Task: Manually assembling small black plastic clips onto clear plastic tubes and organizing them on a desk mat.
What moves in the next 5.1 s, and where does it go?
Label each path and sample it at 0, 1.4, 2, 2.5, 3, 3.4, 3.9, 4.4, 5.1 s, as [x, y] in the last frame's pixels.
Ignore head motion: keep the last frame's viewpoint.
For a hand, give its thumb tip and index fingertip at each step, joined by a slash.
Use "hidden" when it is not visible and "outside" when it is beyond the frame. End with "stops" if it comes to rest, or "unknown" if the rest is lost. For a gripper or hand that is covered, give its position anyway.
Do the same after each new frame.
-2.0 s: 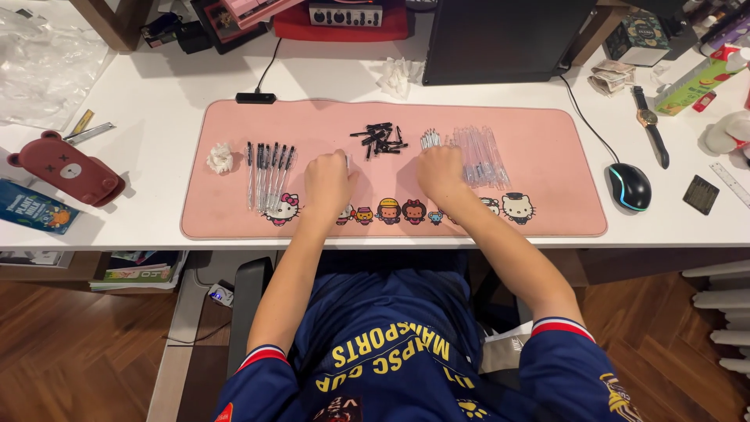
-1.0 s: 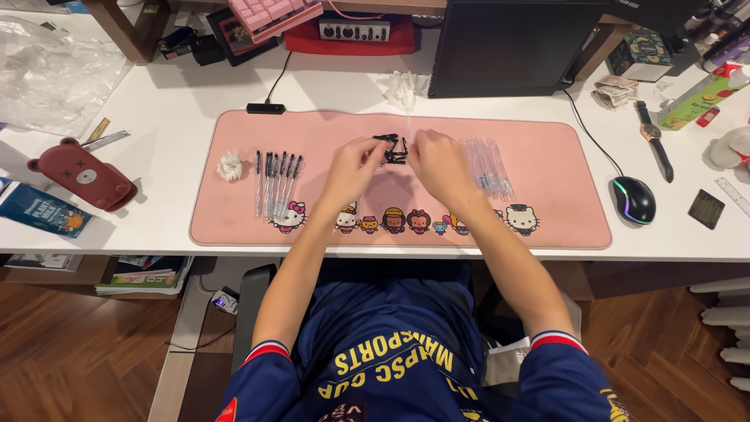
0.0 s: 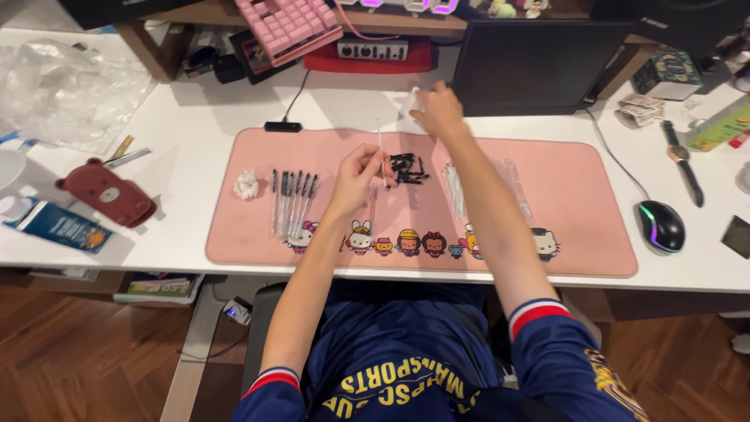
crumpled white tissue: [412, 105] [409, 157] [421, 147] [414, 153] [404, 181] [398, 197] [400, 195] [400, 194] [408, 161]
thin white pen refill: [381, 150] [413, 154] [412, 163] [402, 146] [409, 186] [402, 199] [398, 178] [387, 158] [393, 170]
left hand: [382, 152]/[388, 155] [406, 173]/[407, 172] [404, 175]/[408, 175] [397, 167]/[398, 167] [374, 152]/[381, 160] [395, 165]/[399, 165] [400, 168]/[402, 169] [391, 164]/[396, 161] [410, 179]/[391, 164]
right hand: [413, 114]/[418, 95] [408, 155]/[409, 155] [422, 145]/[421, 144] [408, 155]/[411, 150] [400, 183]/[398, 179] [390, 191]/[389, 191] [394, 188]/[391, 190] [394, 185]/[391, 188] [409, 160]/[407, 158]

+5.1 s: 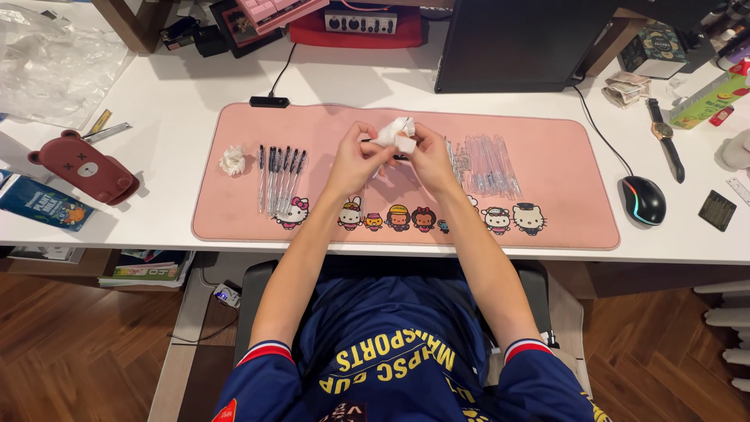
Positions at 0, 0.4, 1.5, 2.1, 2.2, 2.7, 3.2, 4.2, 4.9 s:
crumpled white tissue: [396, 134] [402, 130] [415, 97] [419, 102] stops
thin white pen refill: [381, 143] [389, 145] [385, 128] [394, 141] [408, 131] [458, 111] [454, 116] [449, 122] [447, 124]
clear plastic pen tube: hidden hidden [362, 186] [362, 186] [362, 186] [362, 186] [360, 162] [392, 167] [392, 174]
left hand: [398, 152]/[378, 137] [397, 154]/[377, 139] [380, 139]/[373, 138] [388, 144]/[378, 140] [382, 137]/[376, 137] [372, 173]/[349, 176] [364, 163]/[354, 171] [397, 162]/[409, 165] [399, 168]/[410, 168]
right hand: [397, 133]/[395, 131] [399, 131]/[401, 126] [425, 100]/[424, 80] [391, 144]/[387, 140] [402, 132]/[399, 129] [459, 108]/[463, 99] [466, 107]/[464, 110] [461, 110]/[461, 108] [461, 113]/[460, 112]

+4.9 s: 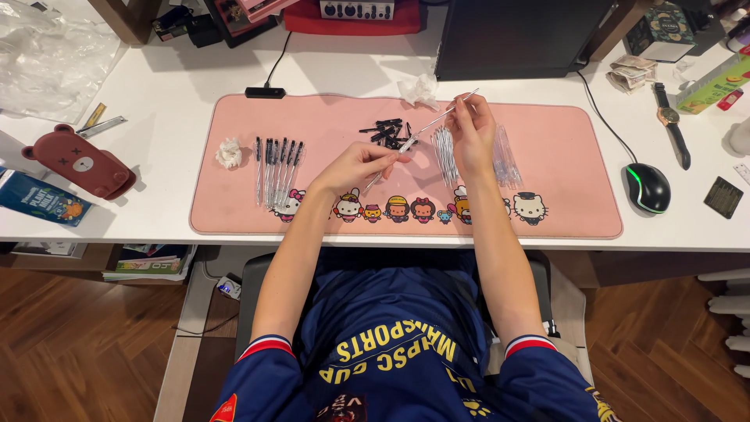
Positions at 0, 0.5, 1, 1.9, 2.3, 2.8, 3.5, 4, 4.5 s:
thin white pen refill: [445, 113] [423, 123] [399, 144] hidden hidden hidden hidden hidden hidden
clear plastic pen tube: [389, 165] [390, 162] [386, 161] [385, 152] [385, 152] [382, 144] [363, 129] [368, 132] [364, 161]
black clip pen cap: hidden hidden hidden hidden hidden hidden hidden [408, 130] [417, 98]
left hand: [397, 159]/[409, 159] [397, 159]/[407, 162] [393, 155]/[404, 157] [390, 144]/[399, 147] [391, 146]/[399, 147] [383, 137]/[393, 137] [363, 121]/[374, 118] [370, 126]/[379, 126] [371, 164]/[364, 156]
right hand: [460, 101]/[459, 100] [426, 119]/[430, 107] [413, 124]/[411, 121] [416, 123]/[404, 114] [415, 125]/[403, 116] [440, 108]/[433, 92] [406, 135]/[415, 135] [409, 136]/[417, 137] [423, 110]/[430, 113]

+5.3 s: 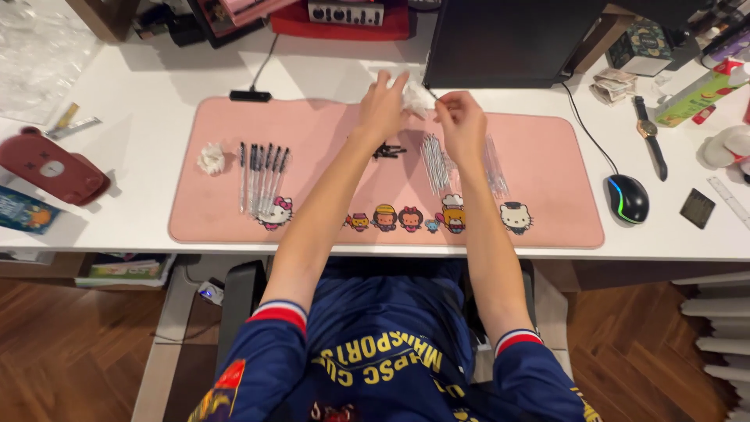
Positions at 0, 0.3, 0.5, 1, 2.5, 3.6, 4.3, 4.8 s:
crumpled white tissue: [405, 90] [402, 87] [405, 87] [388, 110] [391, 117] [398, 131] [396, 132] [360, 103]
black clip pen cap: [434, 96] [436, 94] [423, 92] [399, 123] hidden [406, 116] [410, 124] [437, 116]
left hand: [410, 110]/[407, 73] [403, 106]/[405, 93] [398, 100]/[403, 71] [396, 116]/[393, 106] [396, 123]/[393, 117] [402, 134]/[404, 130] [401, 134]/[402, 132] [364, 95]/[359, 92]
right hand: [439, 102]/[439, 104] [446, 105]/[449, 100] [432, 103]/[433, 99] [398, 124]/[399, 122] [397, 127]/[393, 128] [414, 112]/[407, 113] [415, 115]/[418, 120] [453, 98]/[445, 103]

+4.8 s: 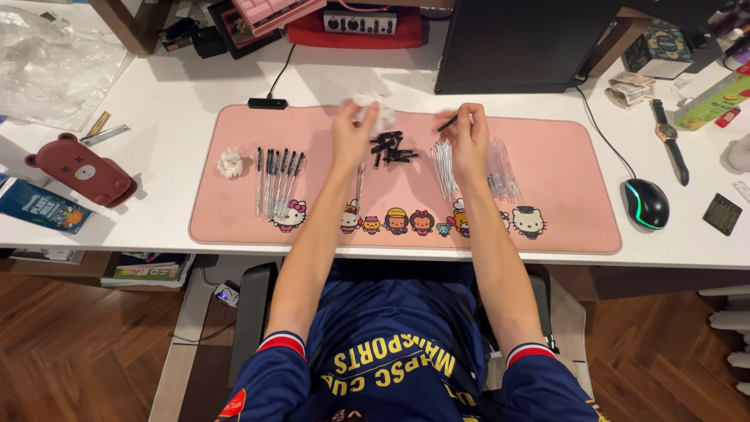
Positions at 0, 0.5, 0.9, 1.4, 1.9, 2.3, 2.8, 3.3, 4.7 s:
crumpled white tissue: [373, 111] [357, 95] stops
clear plastic pen tube: [360, 184] [360, 184] [360, 184] [362, 171] [393, 155] [398, 163] [413, 173] [410, 172] [392, 169]
black clip pen cap: [448, 123] [431, 127] [425, 122] [418, 120] [438, 123] [440, 123] [427, 132] [422, 136] [409, 140]
left hand: [377, 104]/[371, 100] [358, 95]/[332, 78] [352, 141]/[337, 134] [362, 177]/[351, 179] [389, 152]/[393, 149] [396, 159]/[399, 159] [403, 172]/[405, 171] [403, 174]/[405, 171] [398, 164]/[398, 164]
right hand: [464, 105]/[455, 110] [434, 123]/[426, 124] [429, 124]/[428, 115] [432, 120]/[425, 114] [452, 112]/[455, 108] [453, 111]/[455, 105] [439, 119]/[443, 112] [431, 123]/[433, 116] [417, 132]/[416, 126]

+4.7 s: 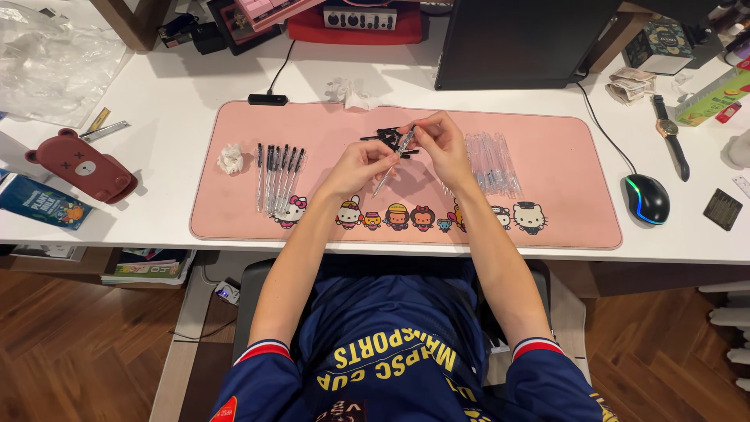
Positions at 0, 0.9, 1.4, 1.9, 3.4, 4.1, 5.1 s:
clear plastic pen tube: [393, 163] [400, 150] [401, 152] [404, 151] [397, 146] [424, 132] [416, 136]
black clip pen cap: [409, 136] [412, 118] [410, 119] [414, 120] [379, 174] [395, 152] [401, 155]
left hand: [398, 160]/[398, 160] [403, 156]/[406, 160] [407, 157]/[409, 162] [406, 159]/[409, 161] [395, 147]/[401, 153] [389, 149]/[401, 143] [407, 164]/[415, 163]
right hand: [417, 128]/[415, 122] [401, 142]/[417, 105] [402, 140]/[414, 107] [405, 137]/[415, 103] [416, 131]/[397, 129] [434, 121]/[425, 125] [419, 128]/[412, 134]

